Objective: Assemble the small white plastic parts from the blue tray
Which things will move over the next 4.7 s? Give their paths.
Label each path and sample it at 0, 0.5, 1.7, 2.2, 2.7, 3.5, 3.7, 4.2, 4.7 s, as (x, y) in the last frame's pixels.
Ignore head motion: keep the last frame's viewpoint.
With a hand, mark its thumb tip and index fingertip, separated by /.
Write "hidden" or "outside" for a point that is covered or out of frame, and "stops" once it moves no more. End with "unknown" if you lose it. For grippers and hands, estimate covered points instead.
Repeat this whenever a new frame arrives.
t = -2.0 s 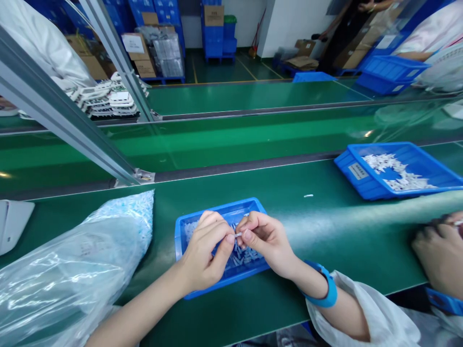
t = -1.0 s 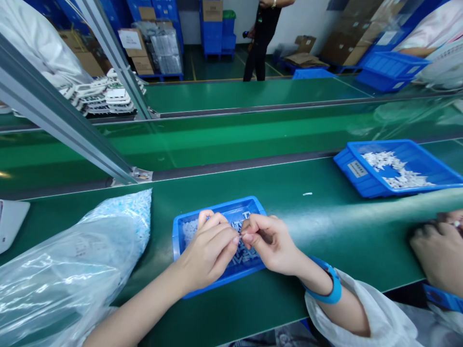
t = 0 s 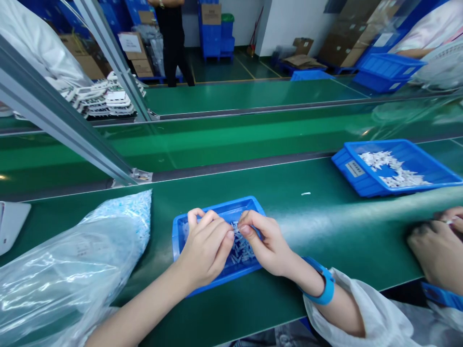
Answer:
small white plastic part: (235, 227) (234, 231) (235, 236) (234, 233) (233, 233) (236, 231) (234, 232) (235, 239) (233, 236)
left hand: (230, 232)/(233, 242) (231, 236)/(232, 251) (233, 239)/(231, 253) (225, 229)/(227, 245) (226, 234)/(226, 250) (229, 235)/(230, 247) (226, 234)/(229, 243) (232, 239)/(230, 252) (228, 235)/(230, 246)
right hand: (241, 226)/(243, 239) (239, 229)/(246, 246) (242, 234)/(244, 251) (237, 235)/(233, 243) (235, 235)/(232, 237) (237, 228)/(241, 243) (238, 232)/(235, 238) (236, 234)/(237, 250) (238, 234)/(232, 241)

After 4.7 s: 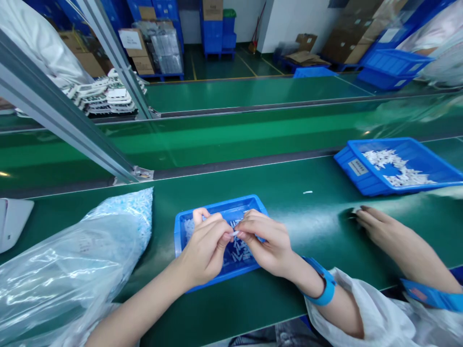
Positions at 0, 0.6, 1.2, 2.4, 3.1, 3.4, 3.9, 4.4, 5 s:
small white plastic part: (235, 233) (262, 194) (282, 165) stops
left hand: (229, 233)/(232, 244) (214, 218)/(220, 218) (219, 225)/(226, 230) (229, 230)/(233, 235) (228, 234)/(234, 241) (231, 230)/(236, 226) (227, 235)/(234, 246) (225, 236)/(234, 248) (228, 236)/(234, 239)
right hand: (239, 232)/(234, 238) (274, 193)/(268, 192) (236, 224)/(232, 226) (238, 224)/(244, 236) (233, 226)/(243, 242) (234, 219)/(243, 232) (235, 229)/(243, 245) (230, 233)/(239, 246) (236, 234)/(228, 233)

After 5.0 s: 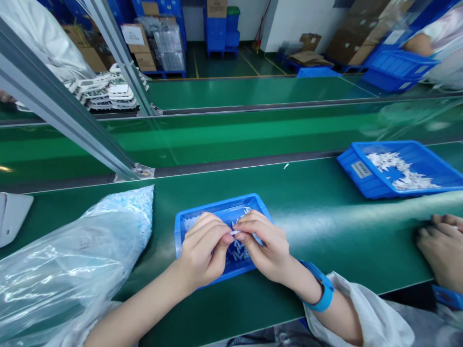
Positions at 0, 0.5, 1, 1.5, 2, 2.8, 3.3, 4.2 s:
small white plastic part: (235, 232) (234, 238) (232, 233) (273, 187) (285, 187) (285, 187) hidden hidden
left hand: (231, 236)/(237, 239) (228, 237)/(237, 247) (225, 232)/(235, 245) (217, 214)/(226, 215) (210, 226)/(217, 226) (228, 223)/(232, 231) (234, 230)/(232, 242) (229, 227)/(231, 235)
right hand: (238, 234)/(231, 233) (244, 236)/(240, 252) (242, 234)/(236, 249) (276, 192)/(274, 195) (232, 224)/(233, 228) (236, 219)/(237, 226) (240, 223)/(247, 234) (238, 225)/(243, 238)

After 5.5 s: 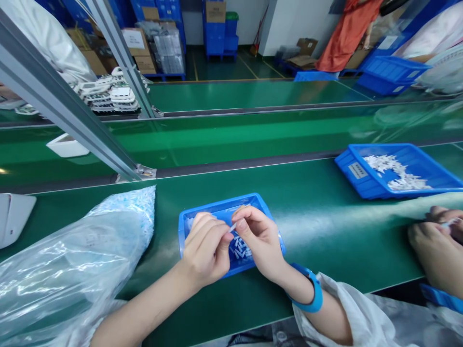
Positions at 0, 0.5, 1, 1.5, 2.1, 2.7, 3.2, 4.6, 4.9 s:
small white plastic part: (232, 227) (231, 229) (231, 226) (232, 230) (286, 194) (291, 171) stops
left hand: (230, 233)/(236, 235) (228, 230)/(238, 236) (227, 229)/(234, 231) (229, 229)/(234, 236) (215, 210)/(222, 208) (214, 225)/(218, 225) (215, 226)/(224, 222) (231, 213)/(226, 235) (231, 214)/(226, 236)
right hand: (236, 218)/(233, 225) (234, 226)/(242, 241) (236, 223)/(237, 229) (237, 229)/(238, 239) (288, 194)/(282, 193) (247, 225)/(240, 228) (245, 223)/(237, 227) (235, 214)/(237, 228) (232, 215)/(236, 229)

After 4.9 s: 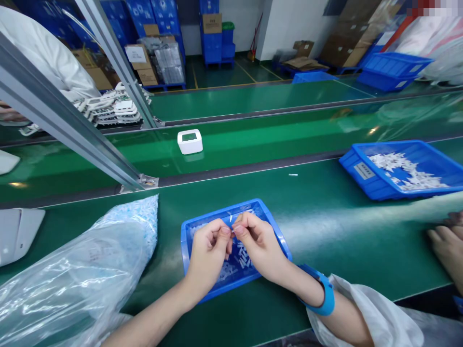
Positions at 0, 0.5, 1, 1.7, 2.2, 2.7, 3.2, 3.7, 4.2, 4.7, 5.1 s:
small white plastic part: (232, 229) (231, 229) (231, 230) (231, 231) (233, 229) (234, 233) (232, 230) (237, 233) (234, 238) (276, 210) (304, 192)
left hand: (233, 223)/(228, 246) (231, 222)/(226, 246) (229, 224)/(227, 249) (229, 226)/(227, 252) (230, 224)/(230, 250) (234, 230)/(234, 253) (231, 228)/(233, 249) (234, 236)/(240, 242) (234, 235)/(236, 257) (216, 232)/(223, 228) (216, 232)/(222, 234)
right hand: (234, 224)/(238, 238) (231, 227)/(238, 240) (233, 225)/(240, 240) (233, 227)/(239, 242) (232, 225)/(238, 239) (236, 228)/(242, 241) (234, 227)/(235, 237) (241, 228)/(245, 241) (232, 231)/(241, 245) (271, 203)/(263, 202) (249, 234)/(239, 242)

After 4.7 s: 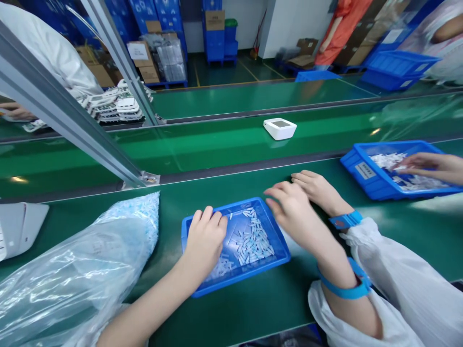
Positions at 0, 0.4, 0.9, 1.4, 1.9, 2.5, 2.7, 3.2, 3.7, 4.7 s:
small white plastic part: (276, 208) (304, 190) (304, 190) (304, 190) (304, 190) (304, 190) (304, 190) (304, 190) hidden hidden
small white plastic part: hidden hidden hidden (235, 220) (232, 228) (232, 229) (231, 230) (231, 229) (236, 245) (236, 242)
left hand: (216, 228)/(224, 225) (216, 229)/(222, 231) (222, 221)/(231, 217) (234, 222)/(235, 224) (235, 227)/(228, 239) (235, 225)/(236, 239) (235, 226)/(233, 239) (230, 225)/(235, 238) (229, 243)/(240, 253) (226, 240)/(232, 254)
right hand: (271, 201)/(263, 200) (249, 232)/(239, 239) (241, 229)/(236, 231) (238, 216)/(234, 222) (236, 226)/(235, 240) (241, 232)/(236, 245) (237, 233)/(235, 245) (241, 233)/(231, 238) (246, 244)/(237, 257) (238, 242)/(232, 242)

